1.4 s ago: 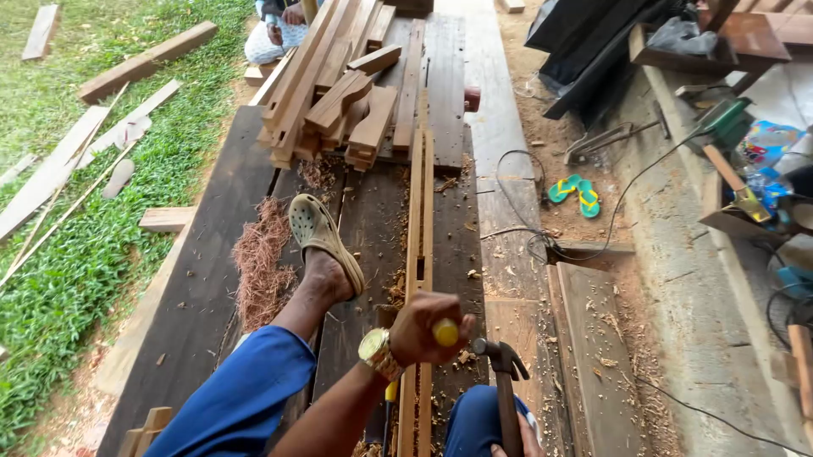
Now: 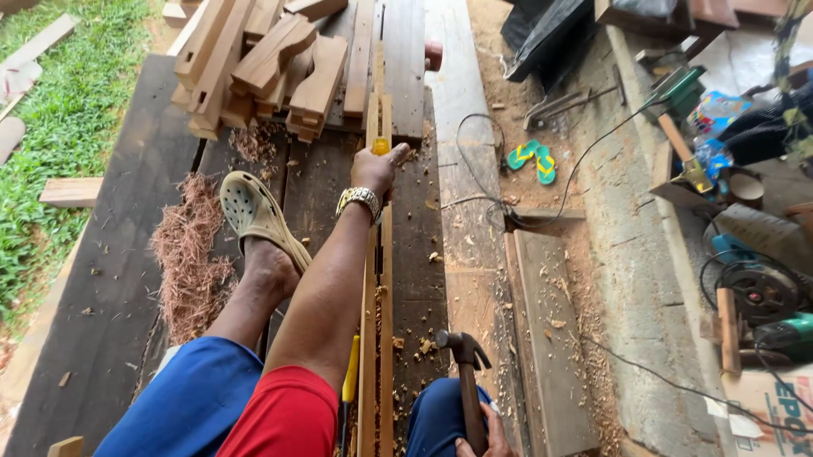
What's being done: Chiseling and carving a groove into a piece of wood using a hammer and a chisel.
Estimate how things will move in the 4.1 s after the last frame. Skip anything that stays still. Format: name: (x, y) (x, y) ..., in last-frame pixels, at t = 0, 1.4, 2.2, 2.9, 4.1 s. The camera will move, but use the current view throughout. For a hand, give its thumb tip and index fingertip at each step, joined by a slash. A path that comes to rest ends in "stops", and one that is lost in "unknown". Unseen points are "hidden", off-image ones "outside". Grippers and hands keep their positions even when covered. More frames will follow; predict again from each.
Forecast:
yellow-handled chisel: (381, 151) (358, 191) (397, 179) (393, 189) (381, 248)
claw hammer: (467, 381) (464, 362) (559, 279) (439, 196) (482, 316)
left hand: (409, 144)/(394, 161) (385, 158)/(377, 173) (432, 171)/(417, 171) (427, 178)/(416, 181) (410, 236)/(402, 243)
right hand: (460, 437)/(483, 402) (457, 417)/(475, 383) (537, 346)/(575, 303) (498, 234)/(490, 186) (467, 376)/(489, 349)

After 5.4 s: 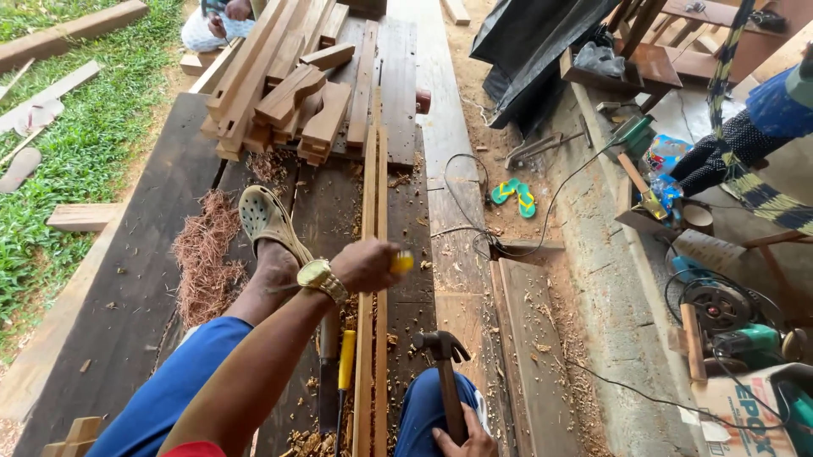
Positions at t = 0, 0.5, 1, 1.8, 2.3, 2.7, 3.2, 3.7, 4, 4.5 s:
yellow-handled chisel: (395, 263) (362, 200) (362, 198) (392, 199) (391, 194) (387, 197) (392, 196) (390, 199) (391, 244) (376, 204)
claw hammer: (447, 380) (445, 379) (444, 381) (452, 370) (713, 72) (419, 197) (624, 56) (433, 180) (430, 226) (453, 377)
left hand: (393, 277)/(390, 274) (388, 175)/(384, 190) (388, 177)/(380, 193) (420, 185)/(411, 187) (414, 186)/(404, 182) (411, 194)/(403, 193) (413, 192)/(401, 190) (410, 200)/(402, 196) (405, 233)/(402, 245) (396, 184)/(391, 192)
right hand: (439, 431)/(459, 398) (437, 433)/(455, 403) (437, 436)/(456, 407) (443, 423)/(464, 392) (607, 131)/(666, 68) (484, 166)/(511, 118) (548, 87)/(603, 15) (460, 240)/(460, 177) (458, 287)/(458, 230) (441, 428)/(464, 391)

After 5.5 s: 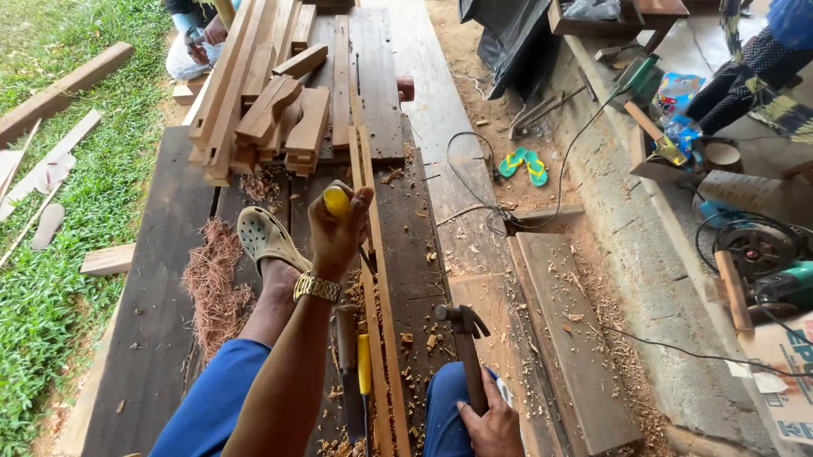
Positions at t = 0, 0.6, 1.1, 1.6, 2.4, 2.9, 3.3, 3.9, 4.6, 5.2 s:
yellow-handled chisel: (347, 223) (344, 222) (346, 221) (346, 220) (375, 193) (378, 190) (372, 200) (379, 206) (372, 213) (362, 290)
claw hammer: (469, 355) (469, 357) (471, 357) (471, 357) (500, 244) (677, 28) (399, 188) (415, 205) (412, 211) (472, 382)
left hand: (368, 191)/(357, 208) (365, 188)/(355, 207) (365, 188)/(355, 206) (368, 189)/(360, 204) (399, 181)/(392, 187) (401, 180)/(393, 186) (395, 190)/(386, 182) (402, 197)/(394, 199) (399, 205)/(391, 202) (390, 267)/(379, 274)
right hand: (461, 403)/(485, 366) (463, 406)/(486, 369) (462, 410)/(476, 375) (464, 410)/(485, 369) (489, 307)/(519, 252) (617, 30)/(620, 53) (457, 237)/(432, 171) (463, 248)/(441, 193) (455, 268)/(444, 206) (458, 432)/(477, 413)

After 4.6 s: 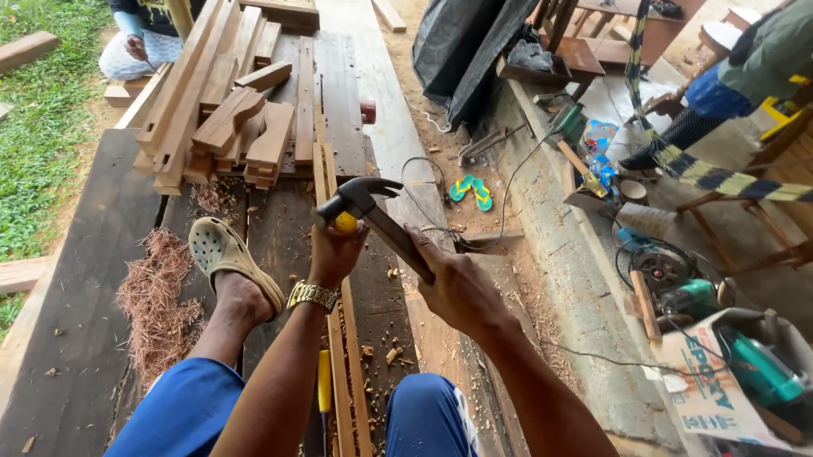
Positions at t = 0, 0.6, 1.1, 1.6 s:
yellow-handled chisel: (343, 227) (333, 301) (301, 216) (343, 370)
claw hammer: (385, 227) (427, 397) (428, 383) (433, 375)
left hand: (370, 221)/(362, 218) (362, 280)/(350, 287) (319, 182)/(318, 197) (367, 382)/(358, 368)
right hand: (422, 284)/(416, 225) (412, 448)/(431, 428) (415, 437)/(430, 419) (419, 415)/(427, 421)

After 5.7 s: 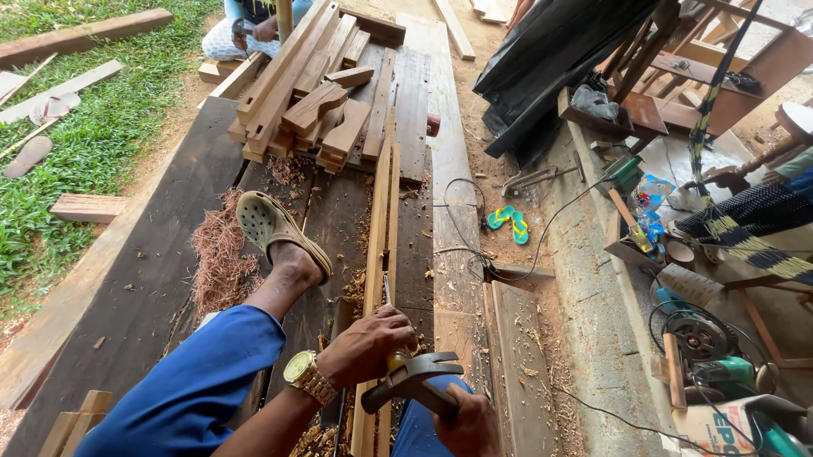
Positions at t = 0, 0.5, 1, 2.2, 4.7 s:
yellow-handled chisel: (393, 333) (390, 331) (390, 345) (392, 333) (377, 376)
claw hammer: (423, 388) (439, 414) (456, 442) (416, 419) hidden
left hand: (394, 354)/(411, 349) (398, 362)/(406, 355) (399, 378)/(408, 364) (400, 357)/(409, 349) (382, 408)/(396, 399)

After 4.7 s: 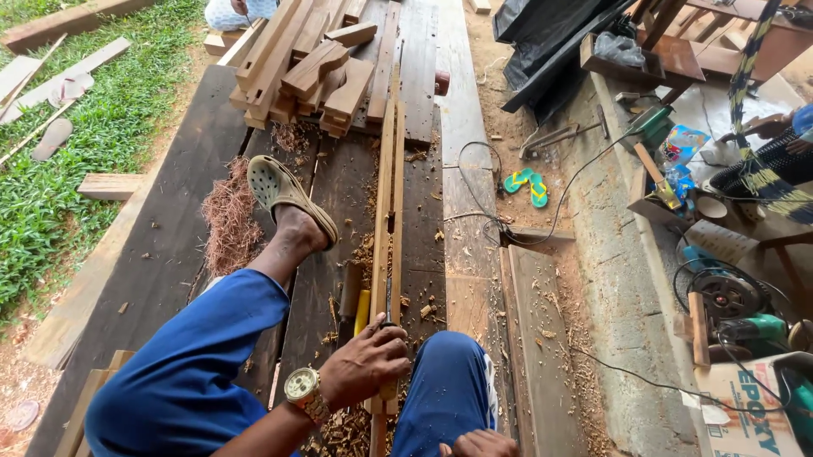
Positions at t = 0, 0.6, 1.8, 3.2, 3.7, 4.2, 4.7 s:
yellow-handled chisel: (389, 343) (393, 336) (390, 339) (398, 321) (365, 238) (387, 331) (391, 324)
claw hammer: hidden (447, 429) hidden (421, 430) (430, 428) (440, 425) (452, 422)
left hand: (394, 374)/(408, 365) (402, 356)/(410, 351) (405, 358)/(425, 350) (422, 334)/(421, 322) (397, 232)/(396, 227) (388, 357)/(405, 350) (397, 343)/(406, 338)
right hand: (442, 444)/(470, 452) (452, 396)/(467, 403) unknown

